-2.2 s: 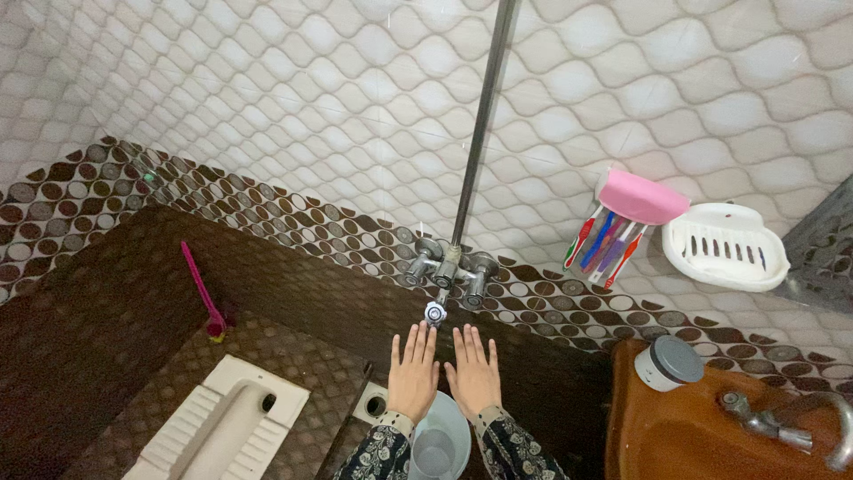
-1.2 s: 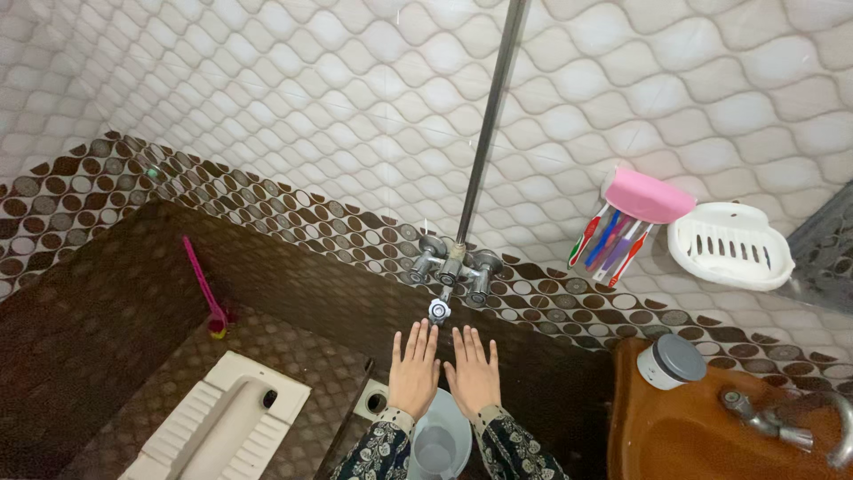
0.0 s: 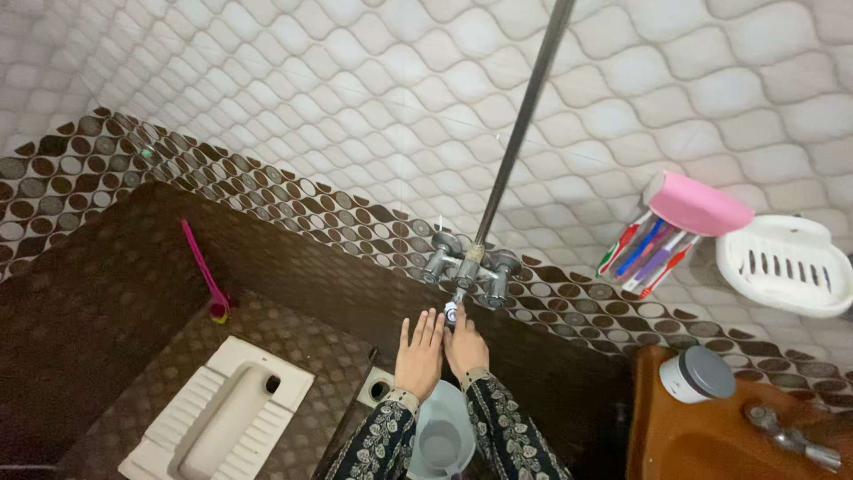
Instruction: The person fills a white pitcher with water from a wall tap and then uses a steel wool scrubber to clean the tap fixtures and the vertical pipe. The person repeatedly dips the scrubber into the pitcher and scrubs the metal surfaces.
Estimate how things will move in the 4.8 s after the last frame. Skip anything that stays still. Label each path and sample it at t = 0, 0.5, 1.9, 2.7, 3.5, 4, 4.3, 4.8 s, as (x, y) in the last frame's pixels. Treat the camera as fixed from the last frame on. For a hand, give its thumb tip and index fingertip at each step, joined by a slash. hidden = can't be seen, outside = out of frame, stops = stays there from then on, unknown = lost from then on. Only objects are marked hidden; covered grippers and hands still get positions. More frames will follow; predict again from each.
white plastic pitcher: (440, 445) (440, 445) (440, 445) (440, 445) (440, 445) (440, 441) (427, 450) (419, 433)
left hand: (439, 348)/(439, 314) (432, 347)/(436, 311) (430, 356)/(431, 321) (428, 447)/(426, 412) (418, 457)/(412, 435) (409, 452)/(404, 428) (419, 458)/(413, 436) (421, 469)/(407, 442)
right hand: (445, 329)/(461, 301) (445, 324)/(444, 319) (454, 331)/(438, 311) (452, 449)/(452, 419) (437, 454)/(450, 443) (426, 455)/(425, 443) (432, 455)/(429, 438) (440, 449)/(438, 429)

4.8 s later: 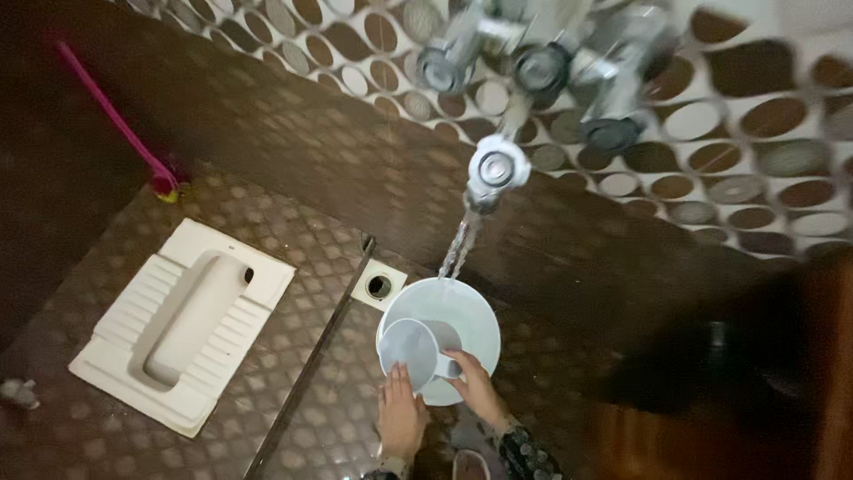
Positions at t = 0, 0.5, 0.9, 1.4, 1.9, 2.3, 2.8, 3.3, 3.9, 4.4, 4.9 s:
white plastic pitcher: (416, 353) (516, 374) (590, 352) (639, 363) (668, 355) (680, 346) outside outside outside outside outside
left hand: (418, 397)/(399, 364) (447, 427)/(425, 380) (484, 388)/(465, 330) (474, 377)/(462, 320) (467, 362)/(460, 306) (602, 404)/(579, 392) outside outside outside outside outside
right hand: (445, 374)/(443, 350) (546, 406)/(520, 361) (597, 393)/(583, 336) (631, 406)/(619, 342) (652, 405)/(634, 341) (685, 416)/(737, 372) outside outside outside outside outside

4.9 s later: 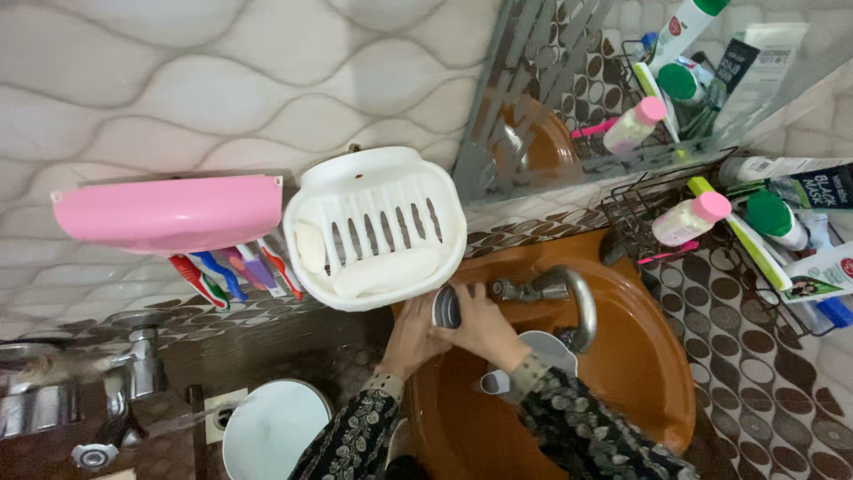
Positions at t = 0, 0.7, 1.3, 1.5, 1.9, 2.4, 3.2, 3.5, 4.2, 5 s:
small white jar: (437, 309) (436, 356) (513, 365) (509, 361) (483, 359) (431, 342) (423, 313) (417, 314) (424, 300) (424, 300)
gray jar lid: (449, 307) (433, 294) (441, 297) (441, 297) (441, 297) (430, 297) (430, 290) (420, 312) (433, 293) (433, 293)
left hand: (453, 346)/(440, 285) (445, 385)/(428, 325) (518, 389)/(518, 341) (513, 386)/(508, 335) (491, 381)/(479, 331) (450, 356)/(420, 320) (447, 321)/(409, 281) (443, 323)/(410, 285) (458, 359)/(426, 331) (511, 393)/(504, 375)
right hand: (433, 341)/(448, 282) (430, 312)/(448, 281) (504, 369)/(503, 355) (533, 367)/(533, 357) (547, 370)/(545, 357) (449, 289)/(456, 286) (423, 336)/(410, 293) (417, 333)/(409, 296) (536, 351)/(534, 340) (509, 377)/(509, 370)

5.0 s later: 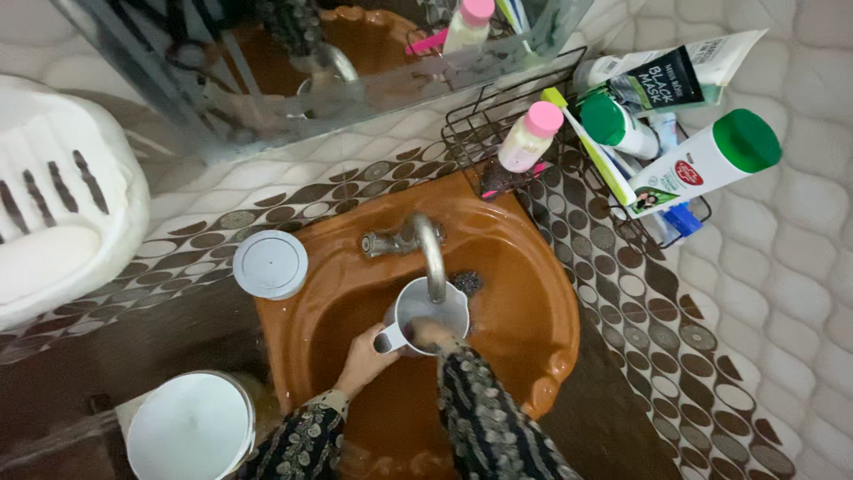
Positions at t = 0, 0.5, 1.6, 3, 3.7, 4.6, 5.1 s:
white plastic pitcher: (431, 315) (416, 329) outside outside outside outside outside
steel wool scrubber: (465, 283) (459, 288) (274, 429) outside outside outside outside
left hand: (402, 351)/(395, 333) (384, 360)/(378, 347) outside outside outside outside outside
right hand: (405, 333)/(406, 325) (446, 303)/(454, 283) (274, 446)/(254, 416) outside outside outside outside

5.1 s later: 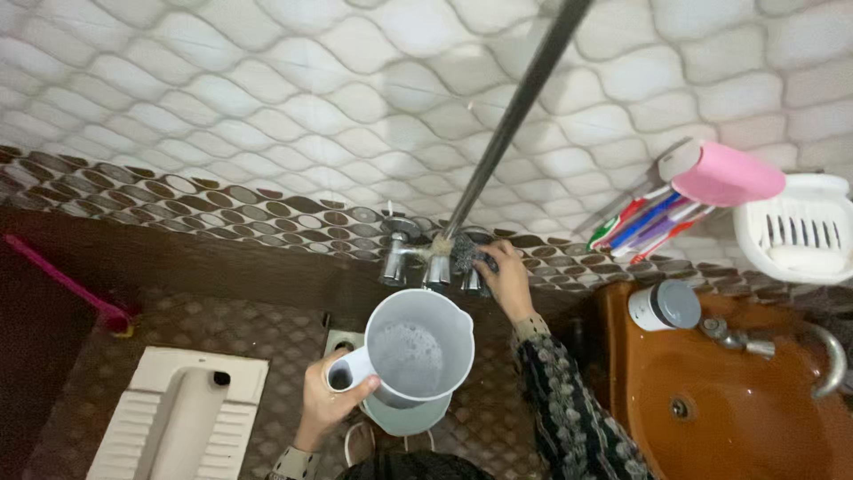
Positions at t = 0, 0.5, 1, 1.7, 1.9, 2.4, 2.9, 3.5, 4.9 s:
white plastic pitcher: (417, 348) (414, 347) (428, 344) (443, 343) (452, 357) (443, 365) (437, 378) (433, 370) (418, 361)
steel wool scrubber: (469, 256) (468, 260) (463, 266) (469, 272) (470, 259) (471, 266) (467, 272) (482, 290) (446, 265)
left hand: (373, 384)/(365, 378) (352, 373)/(352, 378) (360, 347)/(363, 368) (368, 323)/(365, 347) (377, 336)/(376, 359) (365, 351)/(368, 376) (358, 365)/(364, 391) (356, 358)/(366, 380) (344, 363)/(363, 368)
right hand: (475, 270)/(478, 255) (481, 269)/(477, 255) (479, 272)/(479, 259) (479, 284)/(477, 262) (479, 268)/(480, 250) (481, 279)/(477, 260) (482, 283)/(476, 264) (492, 297)/(491, 278) (463, 282)/(455, 259)

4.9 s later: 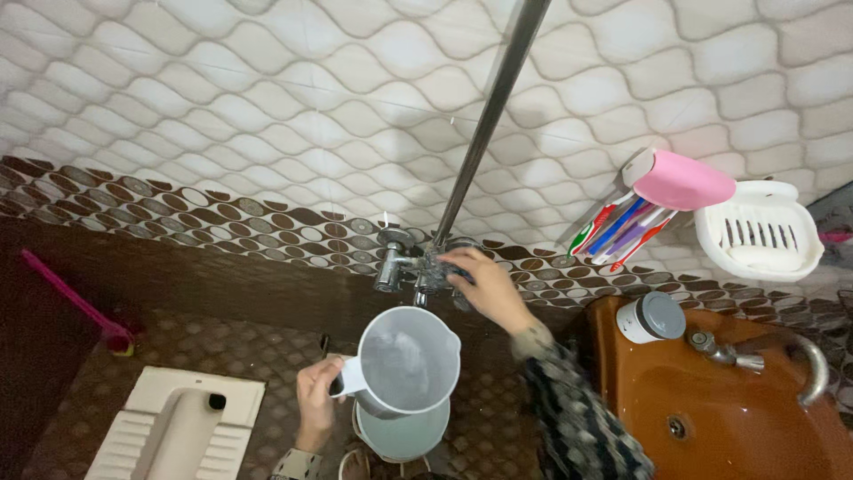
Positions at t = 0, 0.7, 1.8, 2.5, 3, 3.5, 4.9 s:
white plastic pitcher: (407, 363) (385, 375) (365, 370) (376, 376) (388, 381) (409, 365) (383, 344)
steel wool scrubber: (435, 271) (371, 379) (371, 379) (371, 379) (381, 385) (405, 357) (452, 283)
left hand: (336, 362)/(354, 369) (308, 380)/(320, 397) (289, 374)/(300, 391) (305, 365)/(324, 371) (328, 365)/(323, 384) (348, 354)/(354, 367) (309, 353)/(323, 365)
right hand: (449, 283)/(441, 261) (434, 301)/(435, 297) (411, 313)/(413, 322) (406, 317)/(438, 315) (380, 379)/(387, 361) (414, 358)/(403, 335) (460, 292)/(456, 271)

